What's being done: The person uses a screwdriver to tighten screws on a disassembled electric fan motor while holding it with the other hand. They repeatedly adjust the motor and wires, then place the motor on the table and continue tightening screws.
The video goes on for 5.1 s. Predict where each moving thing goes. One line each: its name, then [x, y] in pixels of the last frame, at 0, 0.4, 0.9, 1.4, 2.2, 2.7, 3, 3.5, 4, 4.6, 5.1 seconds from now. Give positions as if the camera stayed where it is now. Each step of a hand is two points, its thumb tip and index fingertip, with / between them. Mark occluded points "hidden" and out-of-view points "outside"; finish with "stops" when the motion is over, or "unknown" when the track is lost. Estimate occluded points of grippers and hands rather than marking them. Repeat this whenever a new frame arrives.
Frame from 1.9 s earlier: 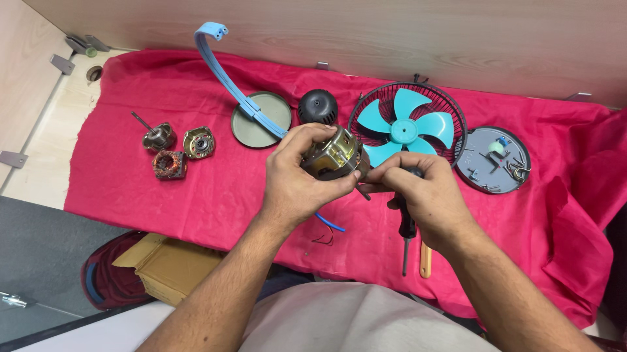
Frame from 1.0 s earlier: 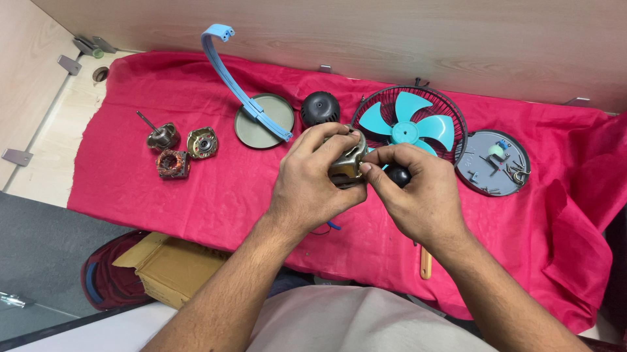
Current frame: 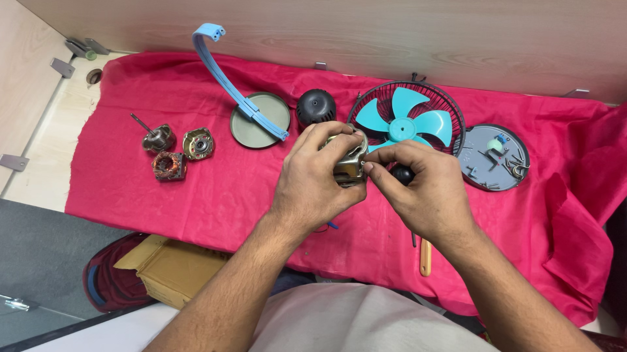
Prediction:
black-handled screwdriver: [407, 198] [407, 198] [406, 200] [405, 185] [404, 205] [405, 210] [407, 210] [407, 210] [407, 212] [417, 204] [408, 210]
left hand: [361, 181]/[359, 139] [362, 182]/[362, 141] [362, 182]/[363, 140] [364, 182]/[365, 140] [362, 184]/[366, 140] [362, 183]/[366, 140] [364, 181]/[366, 139] [364, 183]/[366, 140] [365, 184]/[368, 139] [368, 183]/[370, 142] [367, 184]/[372, 143]
right hand: [369, 168]/[369, 158] [370, 171]/[372, 161] [370, 171]/[374, 161] [373, 173]/[374, 160] [370, 172]/[373, 160] [371, 173]/[375, 167] [373, 170]/[376, 162] [375, 171]/[377, 166] [375, 173]/[378, 170] [376, 172]/[378, 162] [379, 172]/[379, 168]

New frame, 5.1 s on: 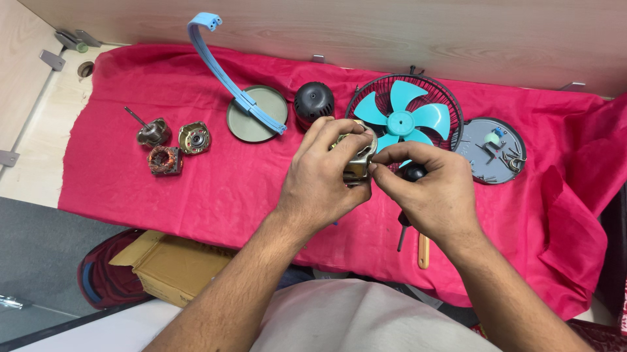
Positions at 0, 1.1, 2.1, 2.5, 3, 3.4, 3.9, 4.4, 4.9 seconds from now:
right hand: [377, 168]/[377, 163] [376, 172]/[378, 161] [377, 166]/[380, 158] stops

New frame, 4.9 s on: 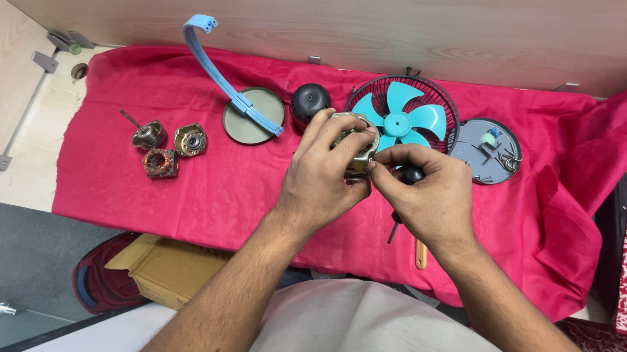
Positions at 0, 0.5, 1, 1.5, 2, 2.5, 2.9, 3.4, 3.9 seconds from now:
brass-colored fan motor with wires: [356, 150] [354, 150] [351, 150] [345, 150] [341, 151] [337, 150] [309, 149] [294, 168] [292, 159]
black-handled screwdriver: [402, 206] [402, 213] [401, 220] [396, 227] [392, 233] [387, 239] [372, 234] [373, 244] [368, 167]
left hand: [366, 179]/[373, 134] [364, 178]/[371, 133] [361, 179]/[365, 133] [357, 174]/[359, 132] [354, 173]/[353, 131] [354, 173]/[348, 126] [329, 166]/[313, 123] [285, 151]/[285, 138] [281, 142]/[284, 132]
right hand: [373, 164]/[378, 155] [379, 169]/[377, 156] [383, 171]/[377, 159] [379, 180]/[371, 162] [377, 183]/[365, 158] [370, 185]/[369, 150] [370, 173]/[361, 169] [386, 197]/[381, 222] [373, 184]/[382, 160]

